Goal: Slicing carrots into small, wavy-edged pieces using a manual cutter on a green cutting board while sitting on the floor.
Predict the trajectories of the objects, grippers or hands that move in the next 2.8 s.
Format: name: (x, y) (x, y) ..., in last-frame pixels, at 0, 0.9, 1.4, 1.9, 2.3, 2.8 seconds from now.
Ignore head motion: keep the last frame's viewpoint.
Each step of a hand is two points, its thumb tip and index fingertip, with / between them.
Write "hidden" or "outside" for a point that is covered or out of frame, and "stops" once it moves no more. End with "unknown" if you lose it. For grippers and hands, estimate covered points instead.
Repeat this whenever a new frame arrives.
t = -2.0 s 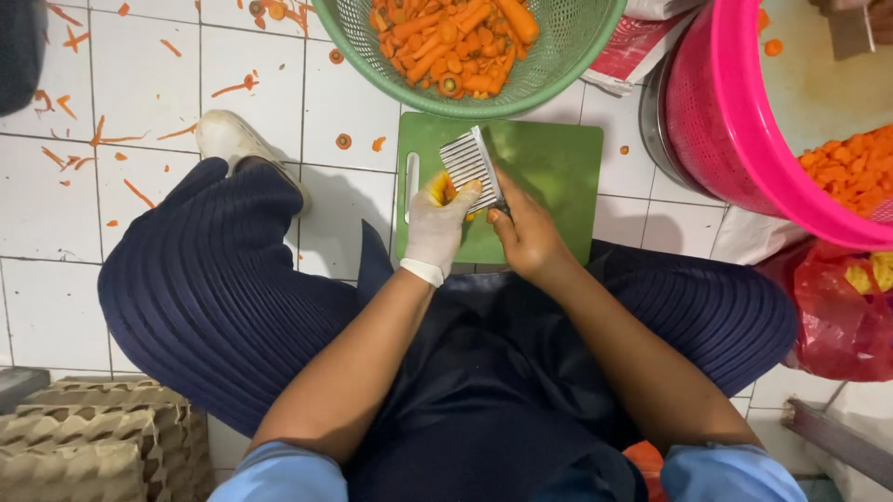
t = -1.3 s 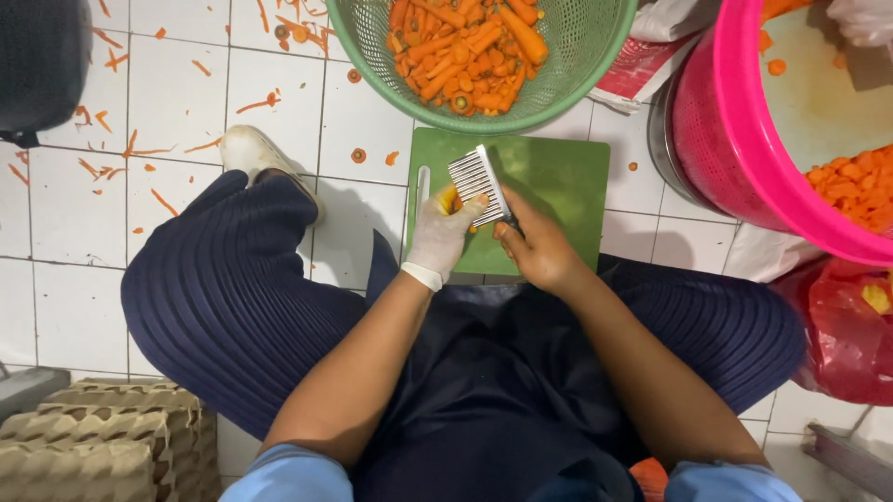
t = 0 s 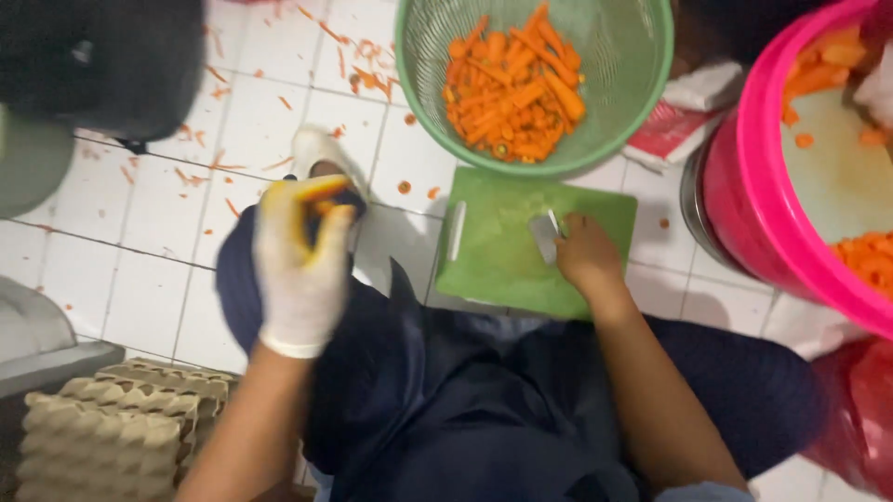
crinkle cutter with black handle: (548, 237) (545, 237) (572, 233) stops
left hand: (353, 205)/(342, 181) (361, 339)/(364, 329) (404, 293)/(405, 286) (405, 246)/(413, 210) (419, 264)/(426, 225) (735, 343)/(752, 318)
right hand: (559, 240)/(569, 225) (542, 257)/(538, 240) (702, 293)/(699, 273) outside (872, 373)/(856, 372) outside/(887, 367)

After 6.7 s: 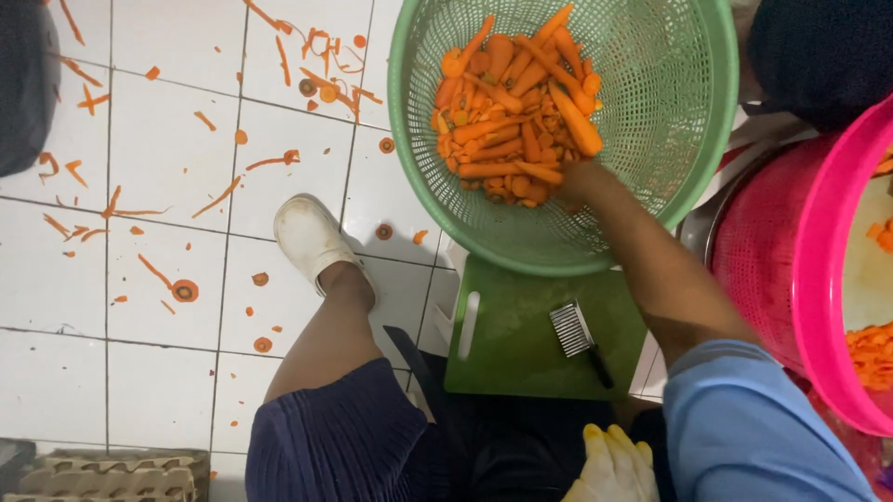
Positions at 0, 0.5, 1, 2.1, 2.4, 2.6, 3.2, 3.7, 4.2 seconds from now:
crinkle cutter with black handle: (579, 339) (579, 339) (579, 339) (579, 339) (579, 339) (580, 338) (581, 334) (551, 352) (567, 387)
long curved peeled carrot: hidden hidden (527, 132) (441, 432) (493, 408) (504, 401) (518, 399) (517, 399) (526, 398)
pair of peeled carrots: hidden hidden (556, 104) (496, 398) (511, 397) (513, 396) (519, 379) (513, 386) (523, 386)
right hand: (562, 194)/(566, 178) (503, 175)/(504, 154) (545, 167)/(556, 138) (523, 418)/(524, 395) (515, 410)/(516, 377) (535, 410)/(542, 378) (590, 380)/(601, 369) (580, 414)/(580, 396) (586, 456)/(594, 436)

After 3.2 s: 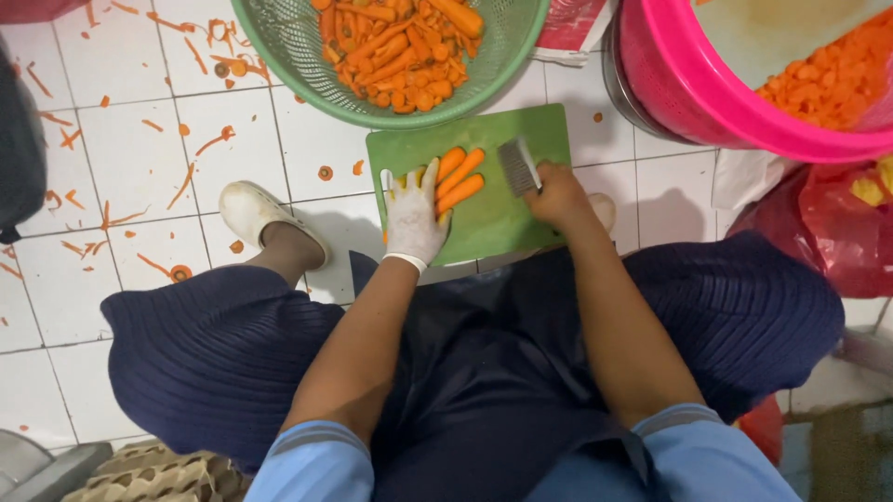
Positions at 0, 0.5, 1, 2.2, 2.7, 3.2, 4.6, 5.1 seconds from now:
crinkle cutter with black handle: (522, 170) (479, 172) (492, 186) (506, 188) (486, 184) (494, 183) (491, 174) (557, 172)
long curved peeled carrot: (431, 180) (429, 179) (436, 179) (411, 162) stops
pair of peeled carrots: (449, 190) (448, 195) (458, 193) (454, 202) (449, 201) (447, 202) (451, 204) (448, 217)
left hand: (450, 216)/(435, 161) (452, 219)/(432, 163) (453, 203)/(440, 160) (464, 215)/(456, 177) (468, 213)/(456, 179) (473, 215)/(462, 186) (476, 215)/(467, 186) (493, 211)/(479, 183)
right hand: (528, 193)/(537, 183) (501, 195)/(499, 183) (501, 211)/(508, 199) (512, 212)/(517, 204) (490, 213)/(496, 191) (499, 210)/(508, 194) (499, 213)/(500, 189) (569, 201)/(571, 177)

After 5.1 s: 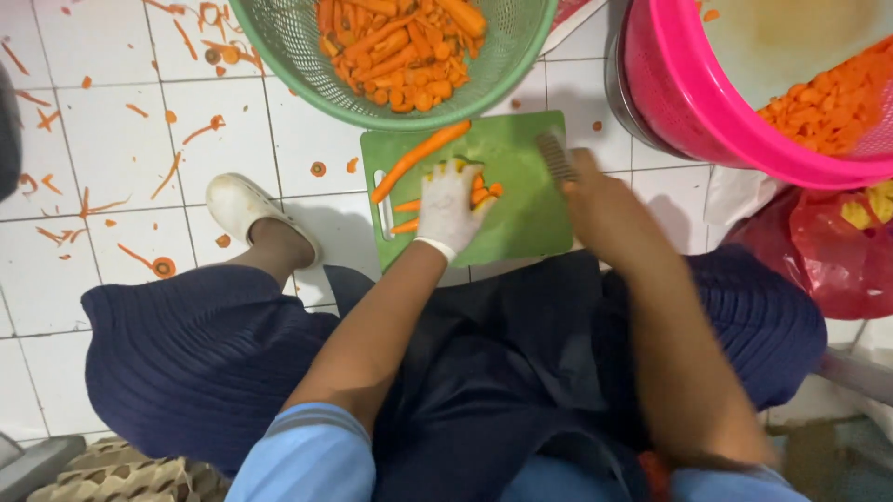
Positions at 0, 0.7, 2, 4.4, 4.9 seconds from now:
crinkle cutter with black handle: (558, 163) (621, 188) (572, 189) (638, 184) (642, 189)
pair of peeled carrots: (449, 204) (467, 225) stops
left hand: (493, 203)/(479, 174) (469, 89)/(443, 53) (545, 333)/(538, 318) unknown
right hand: (572, 189)/(573, 165) (638, 215)/(644, 204) (590, 192)/(594, 184) (661, 126)/(667, 135) (691, 125)/(697, 137)

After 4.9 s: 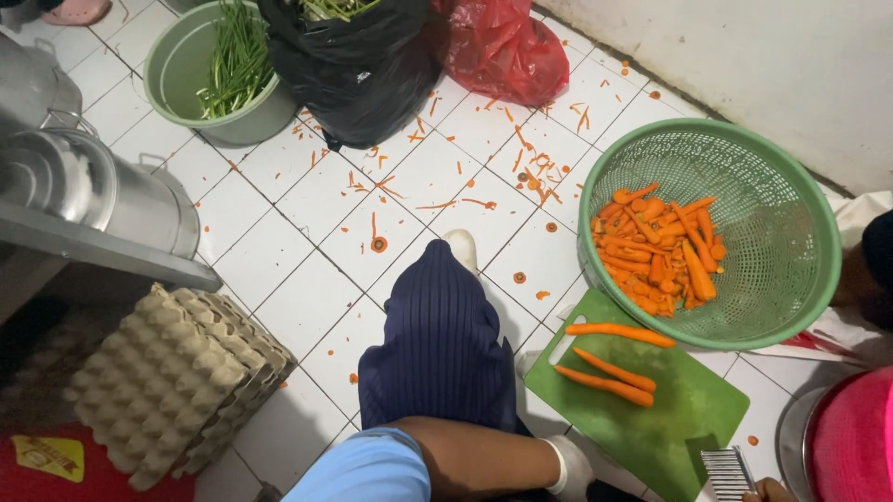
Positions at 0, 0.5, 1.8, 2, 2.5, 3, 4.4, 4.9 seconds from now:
crinkle cutter with black handle: (728, 475) (720, 478) (620, 384) (614, 372) (617, 364) (614, 360) (613, 367) (609, 361)
pair of peeled carrots: (611, 376) (611, 376) (574, 362) stops
right hand: (811, 460)/(810, 475) (747, 461)/(745, 478) (618, 403)/(625, 400) (614, 396)/(619, 392) (614, 395)/(620, 392) (611, 395)/(620, 380) (610, 398)/(613, 392) (606, 396)/(610, 382)

